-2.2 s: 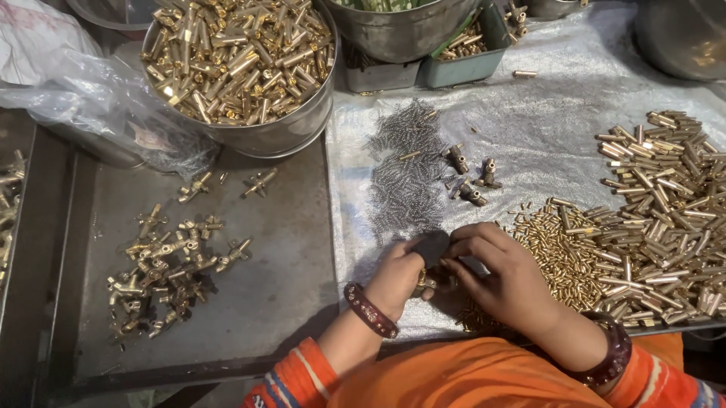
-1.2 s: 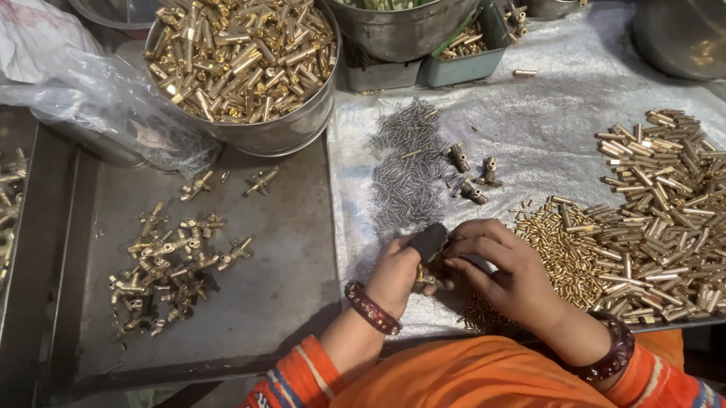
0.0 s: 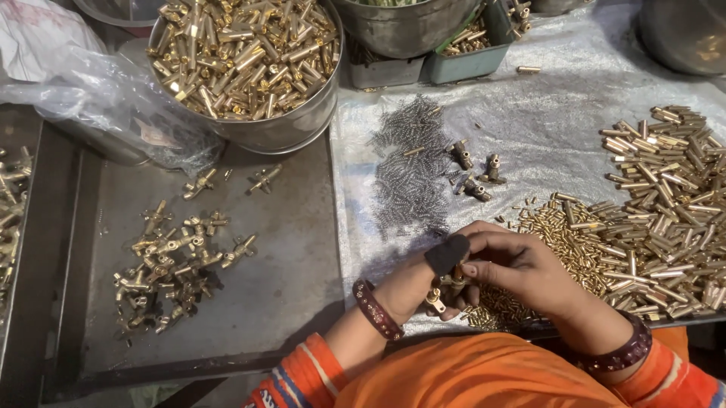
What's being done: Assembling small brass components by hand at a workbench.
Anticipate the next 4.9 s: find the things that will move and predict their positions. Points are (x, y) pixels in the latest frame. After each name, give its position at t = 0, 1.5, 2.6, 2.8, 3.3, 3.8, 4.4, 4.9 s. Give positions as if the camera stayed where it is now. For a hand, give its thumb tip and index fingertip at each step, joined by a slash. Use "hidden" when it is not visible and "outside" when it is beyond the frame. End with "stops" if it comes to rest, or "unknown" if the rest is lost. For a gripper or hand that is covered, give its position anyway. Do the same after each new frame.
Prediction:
handful of brass valve bodies: (442, 292) (432, 263) (433, 265) (434, 266) (432, 275) stops
left hand: (461, 244)/(497, 242) (441, 226)/(452, 255) (439, 226)/(455, 257) (441, 227)/(454, 256) (446, 233)/(455, 255) (446, 240)/(457, 254) (447, 244)/(457, 256) (450, 237)/(459, 252)
right hand: (469, 269)/(457, 264) (487, 249)/(491, 235) (468, 256)/(462, 243) (467, 257)/(463, 244) (463, 260)/(461, 247) (462, 258)/(463, 247) (462, 257)/(463, 246) (464, 253)/(461, 241)

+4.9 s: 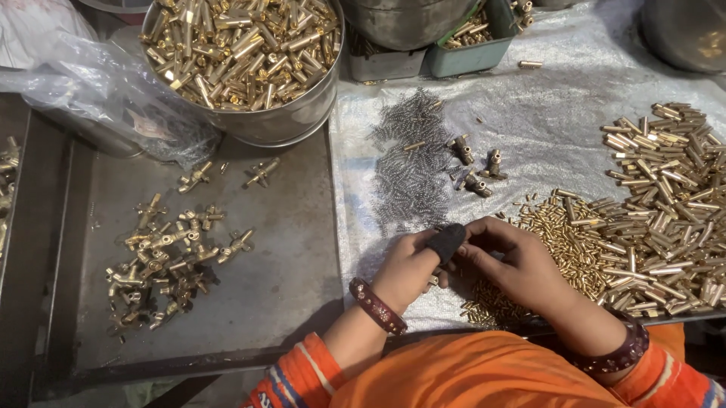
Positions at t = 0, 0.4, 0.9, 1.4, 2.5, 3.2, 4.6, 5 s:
handful of brass valve bodies: (434, 278) (434, 277) (436, 266) (435, 267) (436, 269) (438, 280) (430, 261) (431, 263)
left hand: (452, 235)/(461, 250) (449, 238)/(458, 252) (444, 228)/(455, 251) (439, 233)/(453, 250) (445, 229)/(455, 251) (447, 252)/(456, 258) (430, 226)/(447, 244) (428, 238)/(447, 245)

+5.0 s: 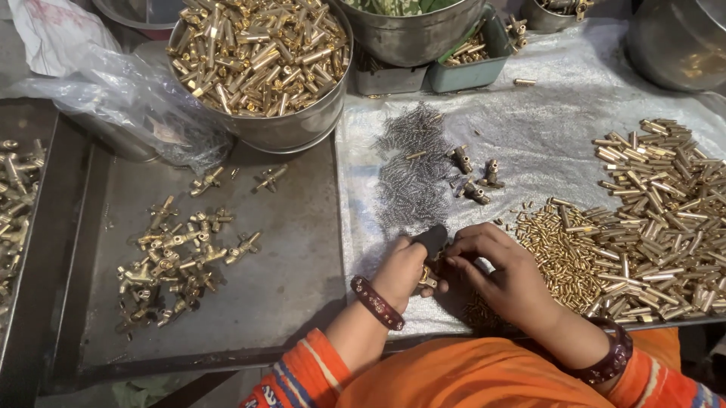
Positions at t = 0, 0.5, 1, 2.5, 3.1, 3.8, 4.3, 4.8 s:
handful of brass valve bodies: (431, 270) (432, 271) (434, 273) (436, 281) (433, 286) (431, 268) (423, 277) (418, 271)
brass valve body: (474, 193) (474, 193) (474, 193) (474, 193) (474, 193) (477, 196) (444, 244) (426, 250)
brass valve body: (491, 173) (491, 173) (491, 173) (491, 173) (491, 173) (485, 179) (488, 196) (488, 196)
left hand: (429, 245)/(447, 252) (428, 247)/(444, 250) (434, 241)/(450, 248) (446, 250)/(461, 259) (446, 256)/(460, 267) (437, 241)/(452, 243) (433, 234)/(447, 238) (433, 227)/(438, 247)
right hand: (456, 265)/(455, 251) (450, 267)/(457, 249) (456, 264)/(459, 256) (467, 278)/(468, 265) (463, 281)/(470, 268) (478, 209)/(479, 191) (460, 243)/(453, 224) (511, 282)/(506, 263)

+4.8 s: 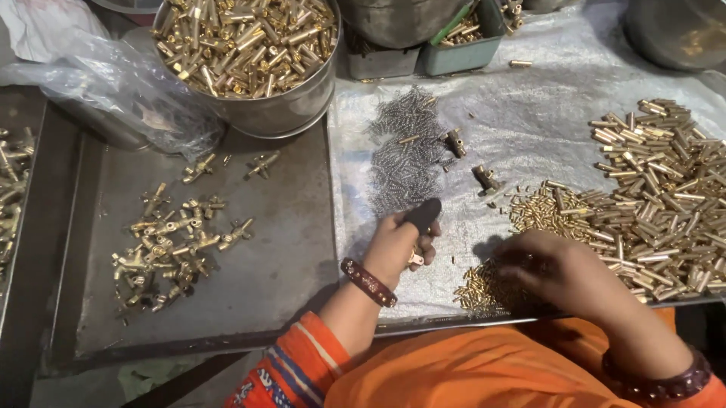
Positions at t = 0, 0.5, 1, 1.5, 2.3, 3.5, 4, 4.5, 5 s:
handful of brass valve bodies: (416, 256) (417, 273) hidden hidden hidden hidden hidden hidden (428, 312)
brass valve body: (424, 235) (422, 235) (435, 276) (440, 288) (432, 268) (437, 265) (443, 270) (454, 284) (442, 283)
left hand: (431, 211)/(437, 232) (426, 252)/(443, 236) (446, 290)/(448, 273) (452, 300)/(459, 275) (448, 283)/(458, 269) (439, 287)/(451, 270) (453, 286)/(457, 271) (451, 305)/(468, 276) (453, 278)/(460, 289)
right hand: (510, 266)/(505, 247) (511, 293)/(497, 271) (494, 288)/(488, 268) (473, 286)/(470, 273) (503, 226)/(502, 214) (473, 266)/(464, 252) (491, 245)/(483, 232) (477, 270)/(469, 259) (513, 232)/(506, 213)

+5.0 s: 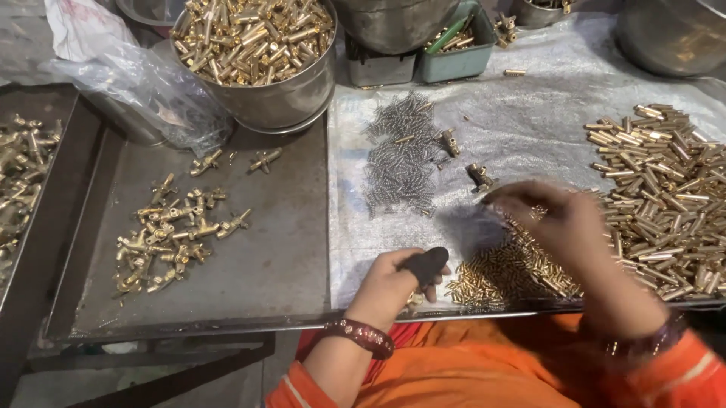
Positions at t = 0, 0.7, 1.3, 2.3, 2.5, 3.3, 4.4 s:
brass valve body: (428, 268) (411, 265) (418, 277) hidden hidden hidden hidden
brass valve body: (480, 177) (480, 177) (480, 177) (419, 251) (430, 256) (433, 261) (430, 268)
left hand: (438, 262)/(446, 274) (409, 231)/(422, 261) (423, 243)/(434, 261) (432, 260)/(439, 243) (435, 272)/(444, 251) (443, 273)/(448, 259) (445, 269)/(455, 272)
right hand: (496, 221)/(489, 203) (488, 208)/(480, 198) (441, 258)/(444, 247) (462, 293)/(456, 272) (463, 262)/(461, 243) (540, 191)/(549, 184) (467, 265)/(462, 250)

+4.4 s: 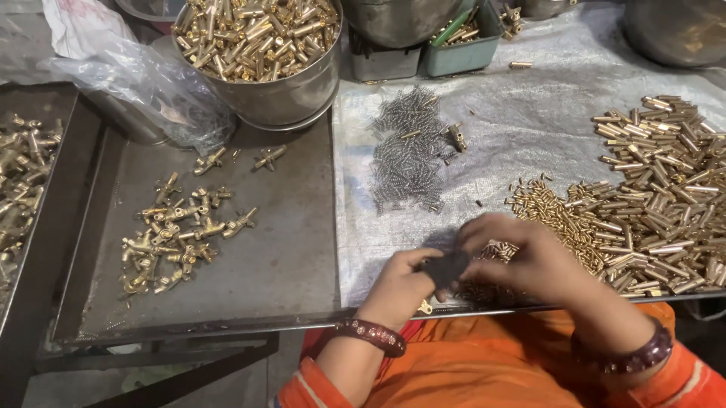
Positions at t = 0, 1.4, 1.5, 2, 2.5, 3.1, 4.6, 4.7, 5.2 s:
handful of brass valve bodies: (425, 305) (412, 294) (414, 295) (429, 294) (383, 283) hidden hidden hidden hidden
brass valve body: (434, 265) (426, 261) (426, 262) (439, 262) (390, 251) hidden hidden hidden hidden
brass valve body: (456, 138) (456, 138) (456, 138) (456, 138) (488, 156) (415, 260) (427, 257) stops
left hand: (451, 267)/(461, 270) (416, 229)/(432, 244) (418, 230)/(430, 245) (430, 253)/(442, 249) (374, 242)/(384, 229) (439, 271)/(439, 240) (443, 269)/(446, 261) stops
right hand: (473, 263)/(468, 248) (443, 260)/(444, 247) (440, 262)/(441, 250) (461, 227)/(455, 209) (486, 161)/(484, 147) (491, 212)/(483, 183) (515, 274)/(499, 249) (519, 272)/(498, 246) (499, 264)/(496, 241)

